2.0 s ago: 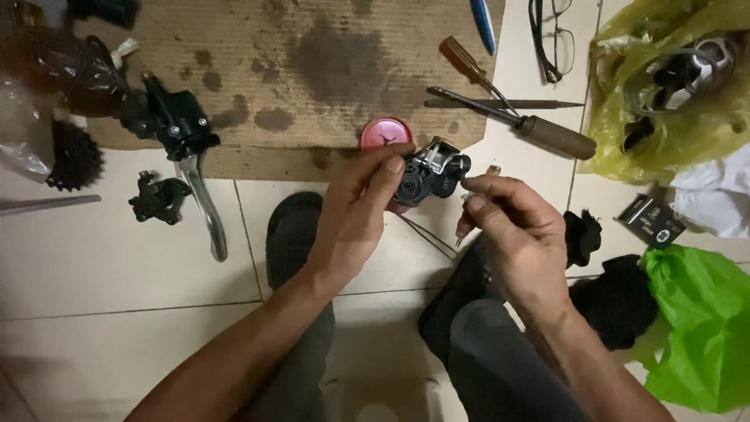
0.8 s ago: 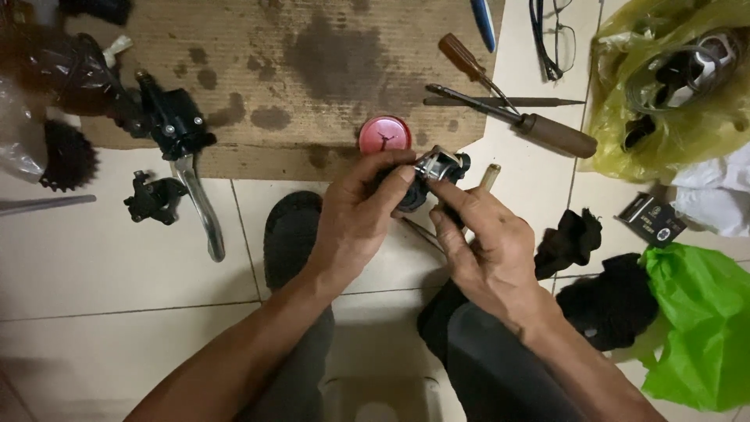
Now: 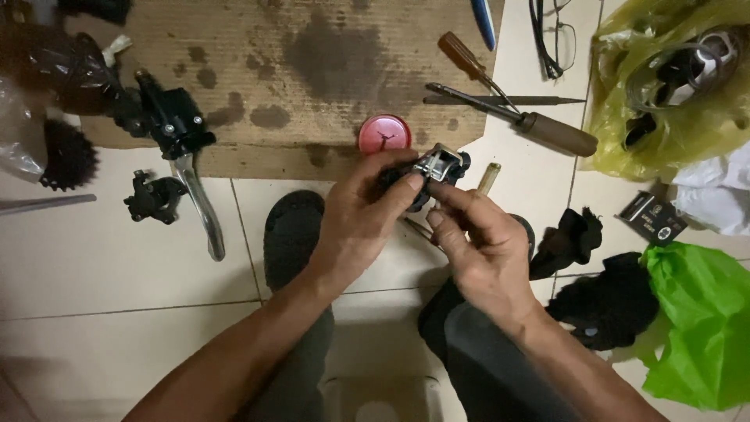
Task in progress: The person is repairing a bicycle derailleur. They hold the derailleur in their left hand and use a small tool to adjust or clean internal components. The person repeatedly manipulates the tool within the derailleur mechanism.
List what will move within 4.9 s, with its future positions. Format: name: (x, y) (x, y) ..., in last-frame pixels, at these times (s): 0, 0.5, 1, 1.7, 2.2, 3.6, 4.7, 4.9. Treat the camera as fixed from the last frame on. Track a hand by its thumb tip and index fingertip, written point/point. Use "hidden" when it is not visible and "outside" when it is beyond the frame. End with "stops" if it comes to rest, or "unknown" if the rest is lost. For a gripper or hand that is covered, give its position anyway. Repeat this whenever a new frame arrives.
small pale metal piece: hidden hidden hidden (442, 202) (446, 198) (431, 210) stops
left hand: (416, 182)/(415, 157) (406, 177)/(409, 159) (401, 177)/(409, 159) (406, 175)/(407, 150) (405, 175)/(409, 149) (394, 172)/(412, 149) (403, 174)/(413, 147) (401, 175)/(416, 146)
right hand: (435, 218)/(434, 190) (430, 228)/(421, 192) (425, 231)/(418, 196) (448, 209)/(452, 184) (447, 215)/(454, 182) (433, 221)/(429, 188) (434, 220)/(431, 181) (434, 224)/(433, 183)

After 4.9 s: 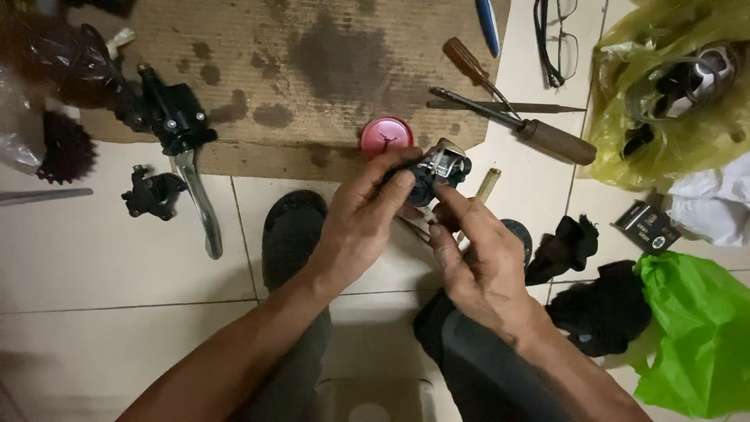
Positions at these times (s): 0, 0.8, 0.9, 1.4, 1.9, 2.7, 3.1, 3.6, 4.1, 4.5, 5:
small pale metal piece: (429, 215) (435, 212) (434, 213) (433, 212) (428, 214) (445, 209) (452, 211) (466, 205) (465, 202) (461, 208) (468, 200)
left hand: (406, 177)/(421, 149) (422, 189)/(423, 160) (421, 188)/(423, 162) (420, 183)/(424, 163) (410, 187)/(420, 164) (408, 188)/(419, 162) (414, 189)/(419, 159) (419, 192)/(422, 158) stops
right hand: (437, 227)/(438, 185) (444, 223)/(435, 193) (442, 224)/(435, 194) (440, 225)/(433, 197) (435, 224)/(426, 199) (449, 227)/(458, 191) (452, 223)/(468, 196) (463, 216)/(474, 187) (463, 214)/(470, 191) (463, 218)/(471, 200) (473, 210)/(474, 189)

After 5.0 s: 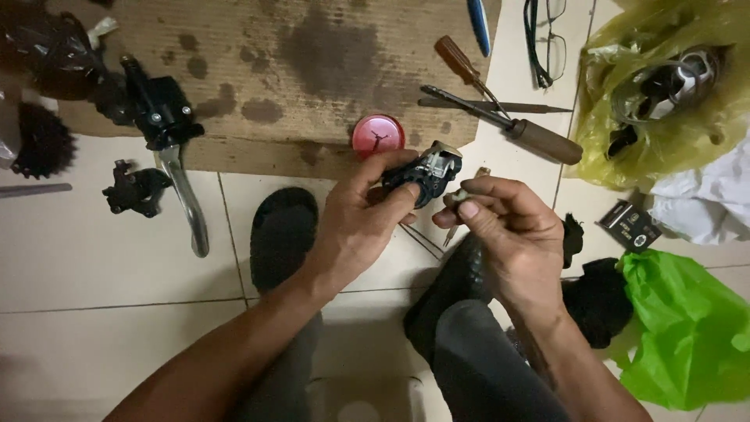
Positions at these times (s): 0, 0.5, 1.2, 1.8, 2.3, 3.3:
right hand: (464, 207)/(465, 186) (465, 206)/(471, 187) (466, 208)/(482, 192) (466, 203)/(477, 192) (464, 207)/(469, 190) (459, 203)/(461, 193)

